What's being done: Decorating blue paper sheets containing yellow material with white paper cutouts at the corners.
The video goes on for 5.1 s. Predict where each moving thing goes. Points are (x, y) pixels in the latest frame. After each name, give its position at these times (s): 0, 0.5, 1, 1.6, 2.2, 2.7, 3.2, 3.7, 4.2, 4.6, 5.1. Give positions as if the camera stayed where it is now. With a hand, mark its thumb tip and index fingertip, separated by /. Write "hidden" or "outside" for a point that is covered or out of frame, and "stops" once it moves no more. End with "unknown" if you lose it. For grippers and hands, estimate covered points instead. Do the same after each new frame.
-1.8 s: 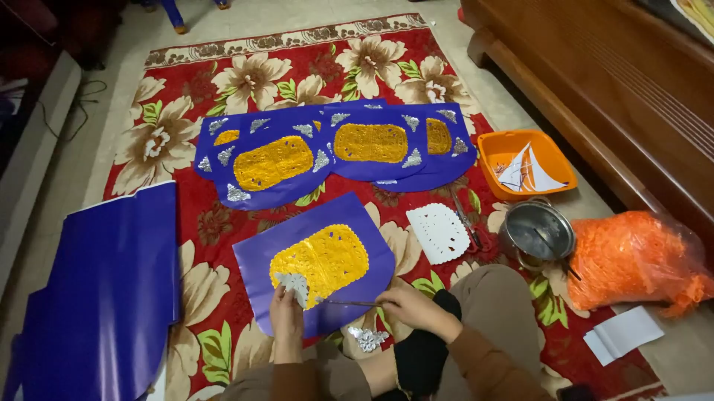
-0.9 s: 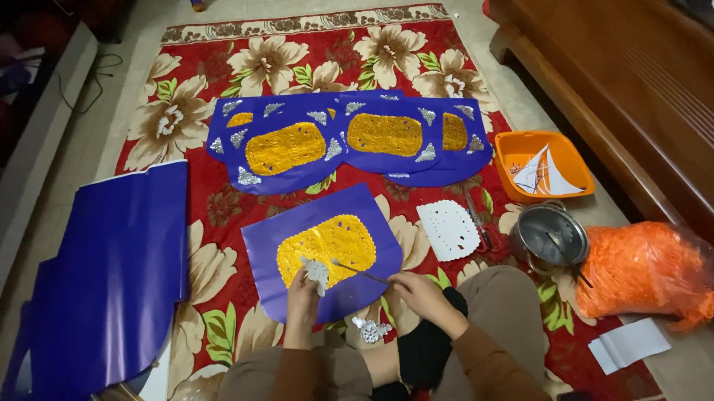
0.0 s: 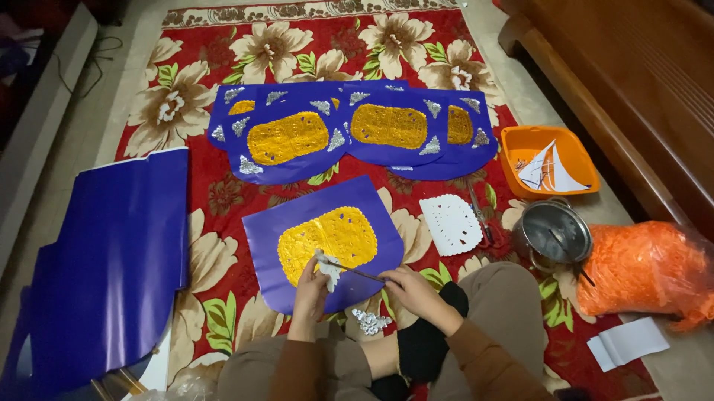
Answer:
thin dark glue stick: (356, 271) (351, 255) (358, 256) (358, 263) (340, 277) (326, 288) (328, 277) (329, 278) (339, 301) (515, 271) (525, 258)
silver foil corner cutout with white back: (329, 268) (332, 271) (321, 270) (306, 273) (307, 274) (308, 273) (308, 277) (309, 280) (296, 279) (303, 281) (365, 292)
left hand: (327, 277)/(320, 254) (327, 283)/(318, 258) (315, 272)/(312, 264) (294, 277)/(296, 270) (295, 274)/(297, 274) (285, 275)/(297, 274) (302, 283)/(290, 265) (301, 284)/(290, 263) (291, 283)/(271, 276) (297, 281)/(288, 274) (364, 288)/(360, 277)
right hand: (389, 285)/(378, 277) (385, 271)/(375, 264) (391, 276)/(382, 265) (388, 284)/(381, 276) (374, 294)/(362, 285) (366, 300)/(355, 294) (362, 290)/(351, 284) (362, 291)/(351, 283) (375, 314)/(364, 306) (525, 284)/(521, 275) (507, 266)/(506, 254)

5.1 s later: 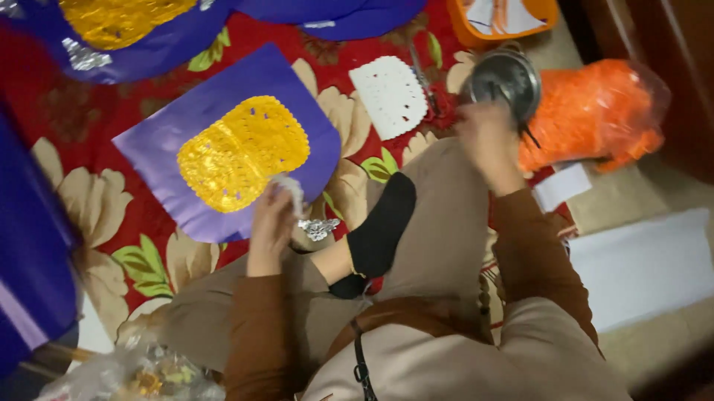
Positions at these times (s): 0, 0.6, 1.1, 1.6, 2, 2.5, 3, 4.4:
silver foil corner cutout with white back: (291, 192) (280, 197) (297, 159) (297, 158) (292, 162) (302, 145) (312, 147) (310, 147)
left hand: (289, 189)/(281, 173) (297, 200)/(282, 184) (302, 200)/(296, 183) (308, 206)/(309, 192) (311, 213)/(313, 200) (312, 192)/(319, 168) (311, 191)/(318, 170) (309, 194)/(316, 176)
right hand: (457, 126)/(458, 110) (313, 193)/(298, 186) (325, 162)/(324, 158) (326, 157)/(328, 152) (322, 158)/(325, 157) (327, 148)/(330, 147) (333, 151)/(336, 148) (323, 156)/(311, 135)

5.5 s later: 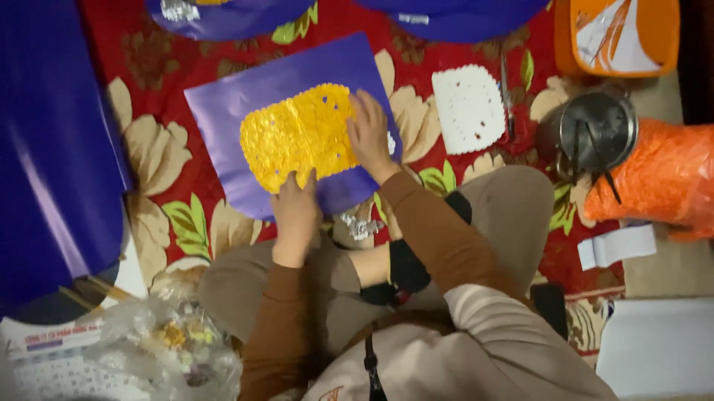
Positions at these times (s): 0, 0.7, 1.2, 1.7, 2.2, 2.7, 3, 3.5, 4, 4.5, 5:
silver foil corner cutout with white back: hidden hidden hidden hidden hidden (346, 207) (340, 206) (344, 202) (346, 199) (347, 194) (338, 187)
left hand: (306, 199)/(313, 170) (320, 193)/(320, 180) (322, 194)/(323, 180) (325, 194)/(326, 179) (325, 196)/(329, 182) (334, 209)/(343, 201) (328, 199)/(335, 192) (329, 200)/(332, 188) (332, 205)/(338, 196) (344, 203)/(343, 191) (332, 176)/(330, 174)
right hand: (348, 118)/(349, 95) (351, 221)/(352, 208) (353, 228)/(357, 218) (357, 212)/(355, 206) (355, 212)/(357, 206) (354, 208)/(356, 206) (345, 222)/(344, 210) (350, 214)/(354, 206) (350, 200)/(356, 197) (352, 189)/(352, 181) (368, 186)/(371, 170)

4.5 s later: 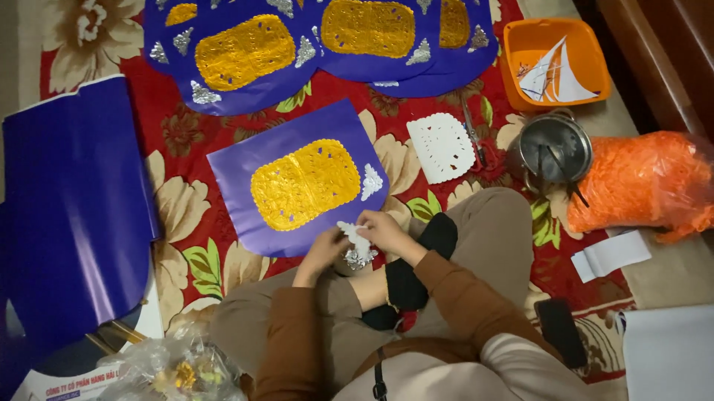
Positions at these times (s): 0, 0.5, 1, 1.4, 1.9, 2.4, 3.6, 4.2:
thin dark glue stick: (541, 173) (541, 173) (560, 154) (539, 183) (539, 181) (346, 217) (313, 229) (330, 234)
silver foil corner cutout with white back: (355, 237) (347, 232) (338, 234) (336, 229) (331, 226) (312, 218) (299, 218) (287, 213)
left hand: (352, 242)/(351, 235) (341, 222)/(340, 222) (335, 219)/(332, 214) (328, 221)/(324, 211) (320, 219)/(319, 215) (304, 224)/(295, 213) (289, 222)/(285, 211) (273, 222)/(274, 214)
right hand: (359, 233)/(358, 226) (371, 226)/(373, 214) (550, 185)/(561, 169) (532, 200)/(535, 194) (545, 190)/(536, 196) (397, 237)/(387, 223) (366, 238)/(356, 231) (386, 243)/(377, 234)

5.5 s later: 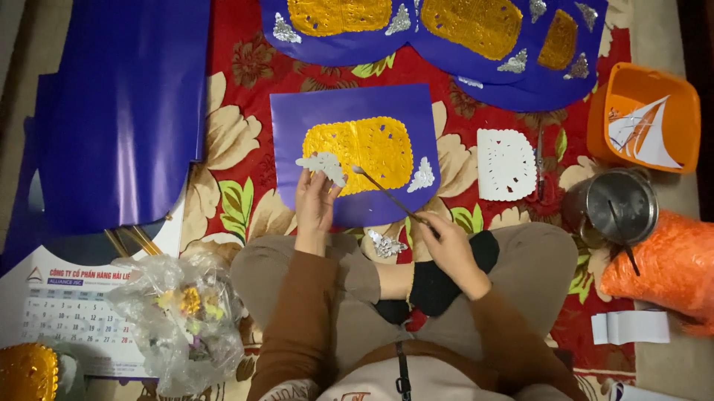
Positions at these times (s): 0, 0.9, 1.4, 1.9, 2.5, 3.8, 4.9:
thin dark glue stick: (392, 197) (363, 184) (374, 173) (371, 185) (380, 204) (614, 227) (614, 227)
silver foil corner cutout with white back: (325, 166) (336, 169) (338, 170) (338, 167) (325, 165) (350, 175) (361, 167)
left hand: (320, 176)/(311, 162) (328, 179)/(323, 165) (329, 178)/(325, 165) (321, 174)/(325, 164) (322, 172)/(312, 157) (362, 184)/(366, 179) (353, 174)/(348, 169)
right hand: (423, 226)/(414, 214) (399, 210)/(392, 199) (408, 202)/(399, 190) (405, 211)/(399, 201) (415, 230)/(408, 219) (480, 194)/(478, 187) (388, 201)/(384, 194)

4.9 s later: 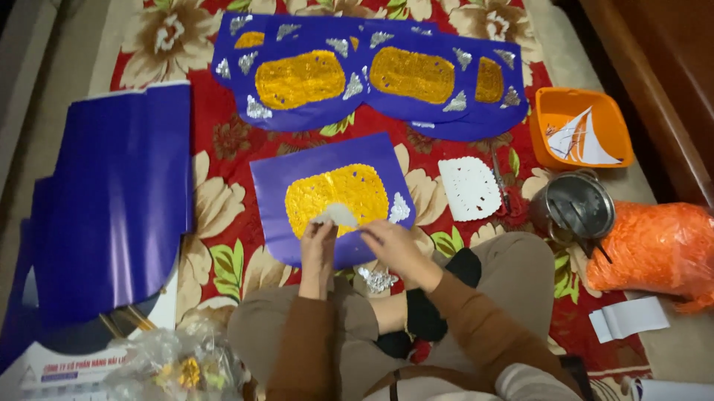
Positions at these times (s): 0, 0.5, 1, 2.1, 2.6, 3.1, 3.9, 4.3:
silver foil corner cutout with white back: (338, 215) (337, 213) (338, 210) (349, 234) (331, 247) stops
left hand: (330, 219)/(325, 216) (328, 219)/(322, 216) (336, 218)/(331, 217) (345, 224)/(353, 224) (306, 223)/(295, 215) (325, 250)/(316, 245) (325, 257)/(324, 253) (325, 248)/(322, 248)
right hand: (364, 236)/(359, 231) (368, 226)/(364, 223) (364, 225)/(361, 223) (370, 220)/(371, 217) (379, 230)/(381, 226) (361, 244)/(358, 242) (351, 247)/(348, 244) (349, 244)/(346, 241)

